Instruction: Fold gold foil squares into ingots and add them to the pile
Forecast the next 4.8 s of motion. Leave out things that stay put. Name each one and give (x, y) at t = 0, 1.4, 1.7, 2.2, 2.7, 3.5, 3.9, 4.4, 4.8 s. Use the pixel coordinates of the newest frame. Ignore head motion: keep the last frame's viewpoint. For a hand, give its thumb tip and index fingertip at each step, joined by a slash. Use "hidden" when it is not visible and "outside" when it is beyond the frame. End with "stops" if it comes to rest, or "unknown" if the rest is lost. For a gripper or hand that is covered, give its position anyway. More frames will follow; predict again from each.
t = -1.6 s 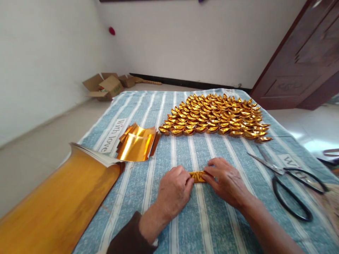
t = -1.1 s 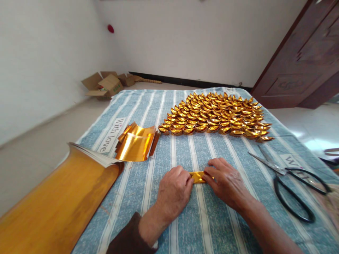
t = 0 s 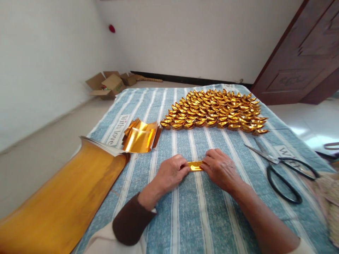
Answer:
left hand: (189, 168)/(188, 173) (206, 186)/(204, 168) (204, 188)/(202, 168) (204, 188)/(202, 168) (203, 189)/(202, 169) (199, 195)/(197, 167) (198, 194)/(196, 168) (195, 191)/(192, 169) (189, 189)/(188, 169)
right hand: (201, 162)/(205, 167) (201, 162)/(205, 167) (201, 162)/(205, 168) (202, 162)/(205, 168) (212, 161)/(204, 160) (203, 182)/(197, 165) (203, 182)/(197, 165) (201, 182)/(197, 164) (200, 181)/(196, 164)

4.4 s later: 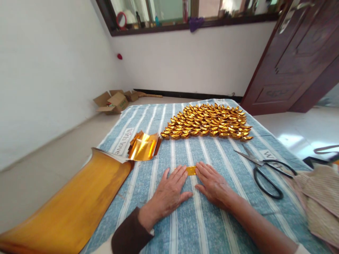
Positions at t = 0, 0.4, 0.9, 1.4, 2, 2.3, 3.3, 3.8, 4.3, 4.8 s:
left hand: (192, 193)/(189, 173) (187, 191)/(185, 174) (197, 187)/(197, 171) (196, 192)/(195, 171) (194, 194)/(195, 171) (195, 195)/(195, 172) (189, 169)/(190, 171) (194, 173)/(193, 170) (198, 172)/(194, 171) (202, 171)/(197, 170)
right hand: (198, 185)/(193, 169) (197, 184)/(193, 169) (197, 184)/(192, 169) (198, 186)/(192, 170) (200, 190)/(193, 171) (201, 189)/(194, 171) (202, 180)/(197, 174) (202, 178)/(197, 177) (204, 168)/(204, 159) (204, 165)/(201, 170)

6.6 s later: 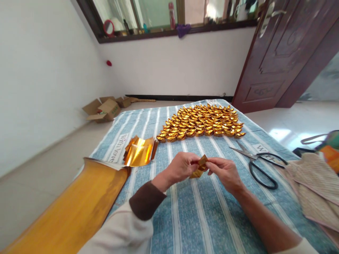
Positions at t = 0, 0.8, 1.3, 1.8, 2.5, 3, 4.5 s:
folded gold foil piece: (200, 168) (192, 179) (192, 181) (192, 178) (192, 174) stops
left hand: (202, 167)/(206, 169) (192, 187)/(194, 188) (190, 181)/(195, 176) (191, 184)/(195, 173) (186, 184)/(195, 171) (190, 181)/(193, 168) (191, 179)/(194, 170)
right hand: (205, 163)/(202, 162) (197, 188)/(195, 192) (198, 189)/(194, 192) (197, 187)/(192, 188) (197, 182)/(195, 184) (197, 181)/(197, 185) (197, 180)/(196, 182)

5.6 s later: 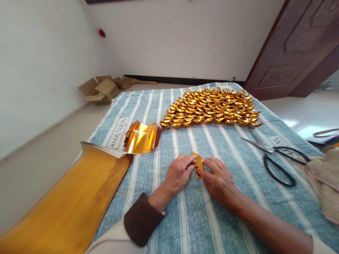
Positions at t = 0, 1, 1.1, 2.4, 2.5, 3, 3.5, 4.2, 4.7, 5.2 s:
folded gold foil piece: (199, 165) (199, 165) (199, 165) (198, 166) (197, 167) (190, 171) (175, 160) (176, 158) stops
left hand: (193, 166)/(199, 159) (195, 167)/(201, 162) (196, 168)/(201, 162) (192, 166)/(200, 162) (191, 163)/(197, 158) (190, 159)/(195, 166) (177, 159)/(178, 158) (177, 160)/(178, 158) stops
right hand: (204, 173)/(197, 173) (204, 172)/(197, 173) (204, 172)/(196, 172) (203, 173)/(203, 175) (203, 173)/(202, 175) (195, 188)/(187, 192) (181, 173)/(175, 173) (180, 168)/(178, 169) (181, 163)/(182, 165) (183, 160)/(185, 161)

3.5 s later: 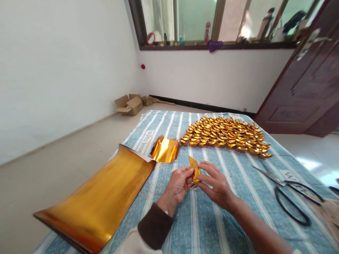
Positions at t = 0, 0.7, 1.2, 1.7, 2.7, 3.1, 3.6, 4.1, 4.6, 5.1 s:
right hand: (199, 182)/(195, 181) (198, 179)/(196, 179) (200, 174)/(200, 176) (202, 172)/(202, 173) (200, 174)/(202, 175) (200, 176)/(202, 176) (197, 181)/(200, 175) (196, 182)/(195, 182) (196, 180)/(197, 186) (197, 178)/(201, 187)

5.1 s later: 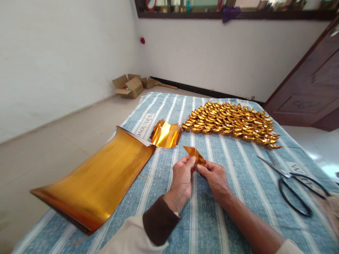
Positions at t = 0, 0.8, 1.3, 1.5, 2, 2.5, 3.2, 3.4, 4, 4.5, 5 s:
folded gold foil piece: (195, 156) (196, 156) (196, 157) (196, 157) (198, 157) (197, 154) (205, 166) (203, 169) (200, 172) (200, 168) (200, 166)
left hand: (199, 158)/(197, 158) (198, 158)/(197, 158) (199, 158)/(197, 159) (199, 158)/(197, 159) (200, 158)/(198, 159) (198, 156)/(199, 155) (202, 162)/(208, 162) (202, 165)/(206, 168) (199, 169)/(203, 170) (199, 171)/(203, 171) (198, 171)/(202, 167)
right hand: (197, 165)/(201, 174) (197, 165)/(201, 173) (199, 162)/(199, 169) (199, 163)/(199, 170) (196, 165)/(197, 169) (197, 165)/(196, 163) (210, 165)/(204, 168) (207, 169)/(202, 173) (206, 175)/(201, 177) (203, 174)/(199, 174) (201, 170)/(199, 173)

